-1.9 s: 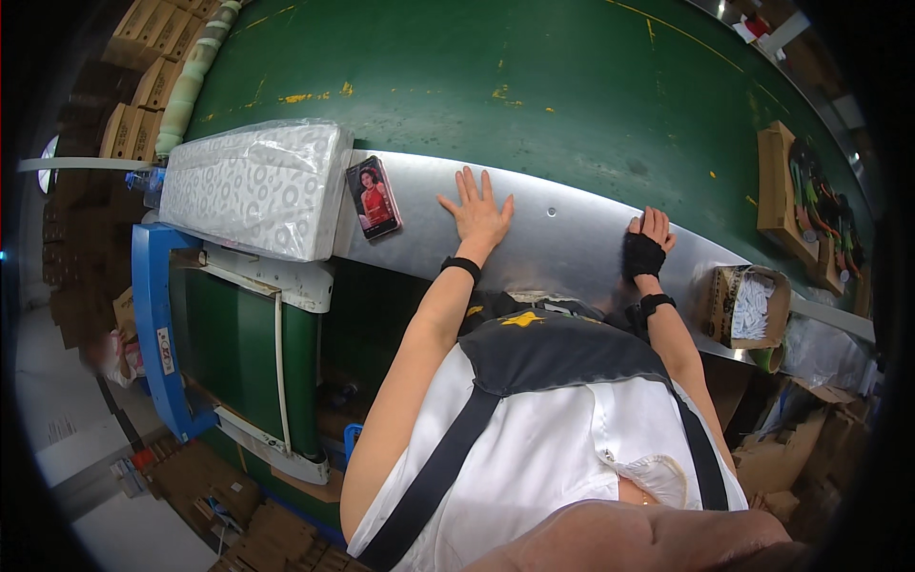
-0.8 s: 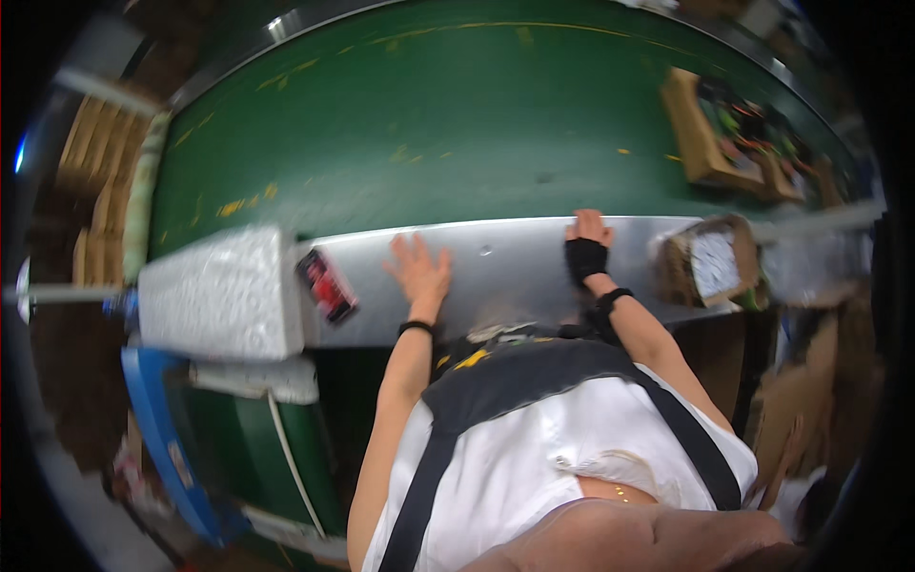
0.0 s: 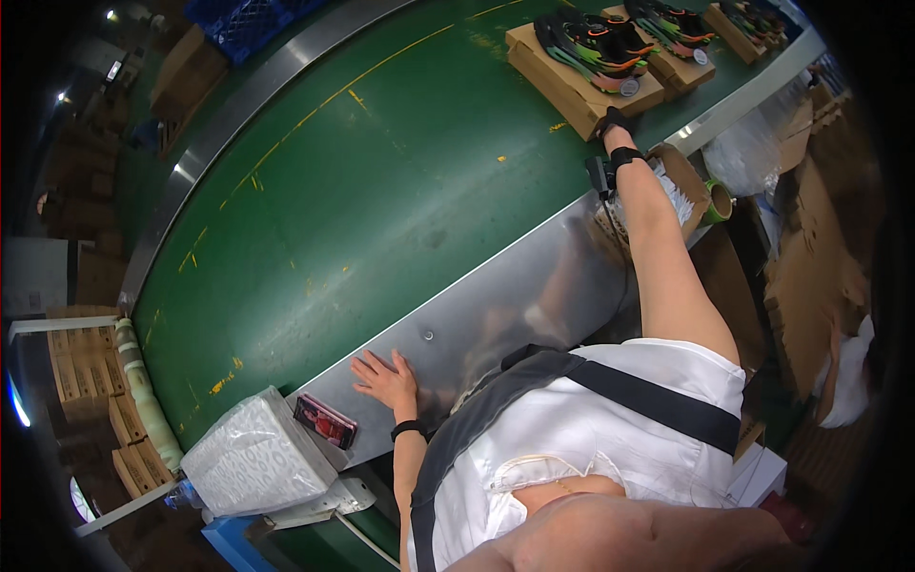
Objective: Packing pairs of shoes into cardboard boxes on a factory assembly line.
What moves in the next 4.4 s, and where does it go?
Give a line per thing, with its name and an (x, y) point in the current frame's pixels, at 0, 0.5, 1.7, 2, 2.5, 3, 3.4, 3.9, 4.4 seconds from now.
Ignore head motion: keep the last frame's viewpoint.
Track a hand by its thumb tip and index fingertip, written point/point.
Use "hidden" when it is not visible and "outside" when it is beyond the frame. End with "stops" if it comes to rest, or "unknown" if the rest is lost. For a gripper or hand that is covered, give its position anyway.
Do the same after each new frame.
brown 361 kids shoebox: (575, 83) (486, 150) (379, 210) (379, 210) (384, 202) (403, 168) (413, 191) (401, 203) (404, 195)
black and green sneaker: (583, 54) (465, 121) (440, 271) (520, 328) (511, 326) stops
black and green sneaker: (612, 40) (502, 96) (425, 208) (508, 276) (505, 284) stops
small white desiccant packet: hidden hidden hidden hidden hidden hidden hidden (607, 196) (337, 295)
left hand: (396, 354)/(364, 352) (397, 350)/(366, 349) (403, 340)/(371, 337) (387, 329)/(365, 333) (387, 232)/(363, 235) (375, 260)/(351, 254) (363, 289)/(365, 287) (345, 359)/(346, 350) (281, 431)/(273, 436)
right hand: (613, 101)/(608, 111) (497, 178)/(510, 188) (509, 229)/(501, 216) (569, 288)/(571, 283) (508, 259)/(486, 228) (527, 120)/(519, 108) (648, 183)/(648, 175) (632, 159)/(634, 156) (457, 245)/(448, 236)

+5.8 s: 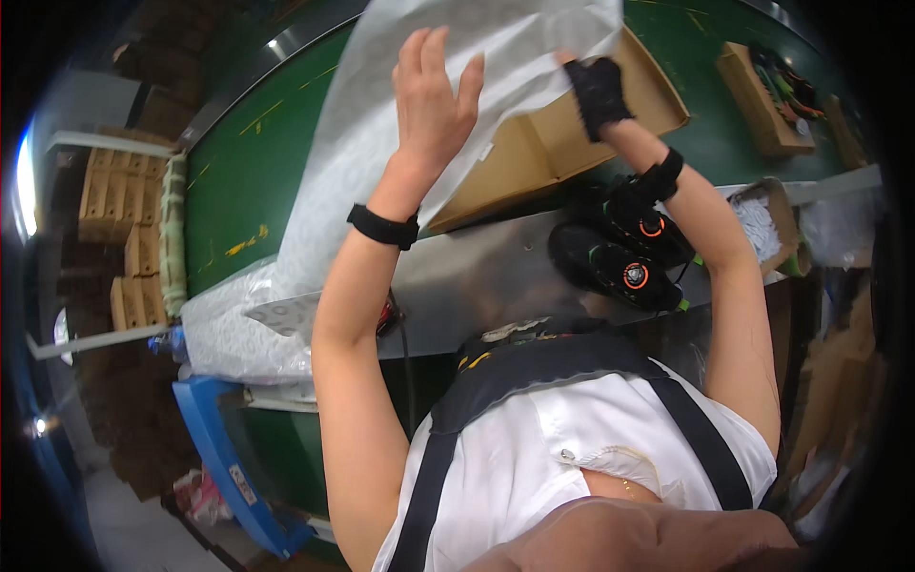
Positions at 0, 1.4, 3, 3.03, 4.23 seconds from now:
black and green sneaker: (615, 269) (553, 255) (454, 195) (454, 195) hidden
black and green sneaker: (646, 226) (646, 226) (580, 244) (566, 248) (328, 214)
patterned white tissue sheet: (429, 100) (521, 95) (430, 135) (430, 135) (386, 114)
left hand: (474, 65)/(444, 40) (412, 180)/(424, 191) (565, 272)/(551, 216) (565, 282)/(553, 221) (318, 238)/(334, 215)
right hand: (557, 57)/(576, 63) (630, 289)/(638, 273) (608, 261)/(608, 207) (593, 268)/(588, 212) (388, 154)/(385, 105)

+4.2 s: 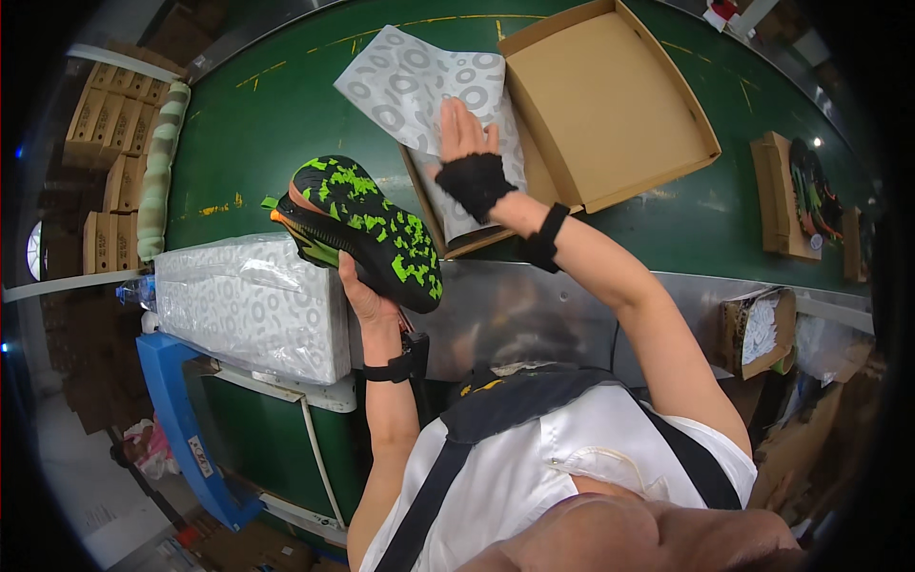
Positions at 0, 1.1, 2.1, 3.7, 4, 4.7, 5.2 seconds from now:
brown 361 kids shoebox: (550, 132) (534, 133) (553, 239) (259, 405) (287, 487) (287, 487) hidden
patterned white tissue sheet: (443, 114) (467, 147) hidden hidden hidden hidden hidden
brown 361 kids shoebox: (778, 197) (778, 197) (778, 197) (743, 177) (679, 184) (608, 203) (608, 203)
black and green sneaker: (803, 190) (803, 190) (803, 190) (766, 153) (701, 146) (602, 142) (545, 366)
black and green sneaker: (825, 193) (825, 193) (825, 193) (790, 176) (738, 165) (652, 126) (559, 308)
left hand: (339, 253)/(359, 223) (407, 167)/(374, 151) (433, 219)/(441, 220) (315, 361)/(303, 351) (389, 306)/(383, 289) (428, 270)/(446, 250) (510, 238)/(509, 218)
right hand: (433, 161)/(447, 106) (482, 226)/(479, 216) (610, 314)/(596, 293) (737, 190)/(724, 202) (644, 211)/(636, 219) (634, 155)/(633, 123) (589, 341)/(568, 334)

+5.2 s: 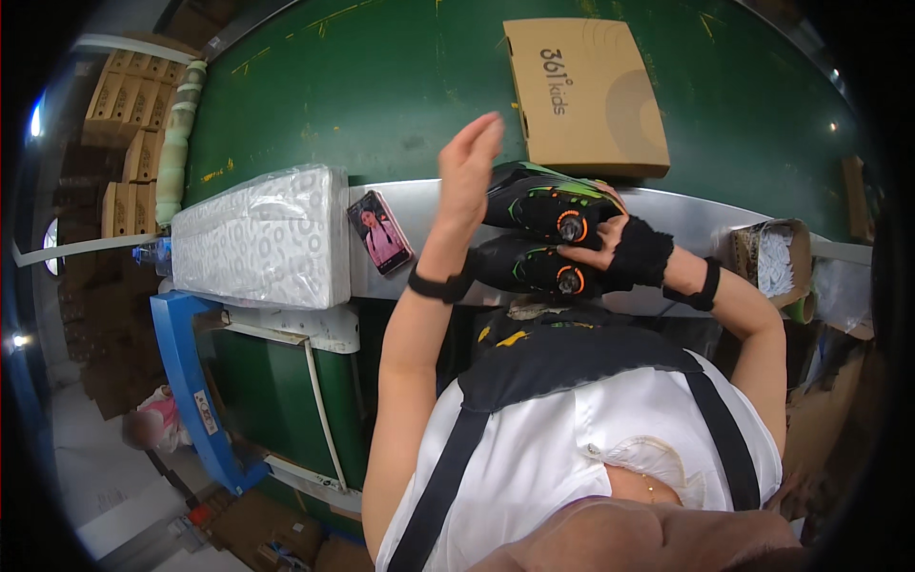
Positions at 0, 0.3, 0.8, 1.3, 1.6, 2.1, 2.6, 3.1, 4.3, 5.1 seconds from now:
brown 361 kids shoebox: (586, 97) (585, 95) (610, 78) (614, 108) (622, 103) (618, 101) (601, 97) (591, 103) (586, 73) (586, 73)
small white desiccant packet: hidden hidden hidden hidden hidden (783, 196) (572, 108) (572, 108) hidden hidden
patterned white tissue sheet: hidden hidden hidden hidden hidden hidden (264, 236) (262, 238) (569, 62) (623, 81)
left hand: (492, 130)/(495, 122) (563, 128)/(547, 116) (574, 88)/(564, 98) (474, 141)/(477, 136) (484, 138)/(483, 138) (363, 184)/(368, 185) (296, 240)/(284, 243) (290, 244)/(288, 246) (555, 82)/(530, 42) (440, 123)/(443, 125)
right hand: (587, 248)/(563, 236) (582, 260)/(563, 241) (604, 149)/(613, 112) (754, 206)/(757, 206) (743, 256)/(744, 258) (789, 205)/(778, 204) (575, 179)/(564, 150) (568, 195)/(547, 161) (689, 83)/(702, 65) (634, 256)/(640, 236)

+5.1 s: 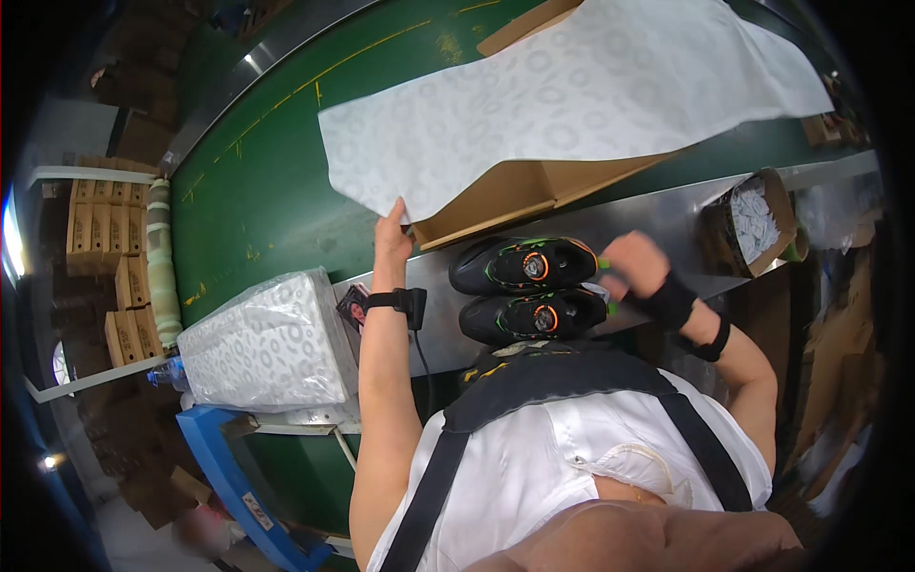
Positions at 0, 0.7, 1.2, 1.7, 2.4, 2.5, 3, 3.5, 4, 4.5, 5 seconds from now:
brown 361 kids shoebox: (529, 189) (529, 189) (529, 189) (529, 189) (529, 189) (529, 189) (499, 115) (431, 154) (445, 152) (508, 167) (545, 187)
black and green sneaker: (533, 316) (482, 138) (480, 198) hidden hidden hidden hidden hidden hidden hidden hidden
black and green sneaker: (523, 266) (523, 266) (523, 266) (523, 266) (459, 186) (438, 162) (464, 134) hidden hidden hidden hidden
patterned white tissue sheet: (558, 100) (566, 87) (521, 95) (516, 107) (523, 94) (523, 94) (523, 94) hidden hidden hidden hidden
left hand: (399, 198)/(402, 197) (396, 208)/(391, 201) (470, 149)/(470, 141) (492, 198)/(473, 171) (460, 220)/(458, 198) (440, 175)/(449, 165) (412, 162)/(424, 167) (385, 196)/(409, 206) (400, 182)/(417, 196) (464, 183)/(481, 197) (515, 258)/(516, 246)
right hand: (613, 277)/(614, 257) (519, 184)/(532, 184) (485, 212)/(479, 192) (617, 218)/(617, 210) (548, 226)/(537, 227) (546, 232)/(539, 230) (539, 176)/(545, 166) (522, 183)/(487, 170) (548, 172)/(506, 154) (631, 198)/(589, 171) (561, 278)/(541, 243)

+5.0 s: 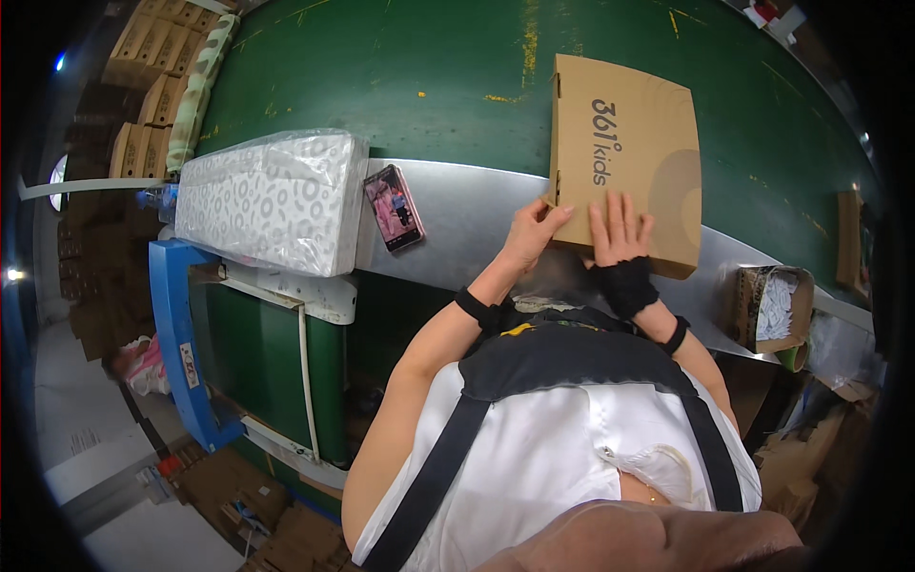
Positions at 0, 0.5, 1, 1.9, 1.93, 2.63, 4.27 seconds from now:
brown 361 kids shoebox: (626, 160) (625, 157) (616, 158) (259, 367) (259, 367) hidden hidden
left hand: (568, 209)/(570, 202) (535, 138)/(524, 132) (565, 144)/(566, 140) (285, 315)/(298, 303) (311, 287)/(318, 277) (502, 225)/(482, 192) (496, 223)/(475, 191)
right hand: (596, 252)/(597, 209) (615, 241)/(625, 201) (700, 228)/(689, 226) (726, 294)/(714, 249) (771, 369)/(757, 339) (674, 488)/(652, 488) unknown

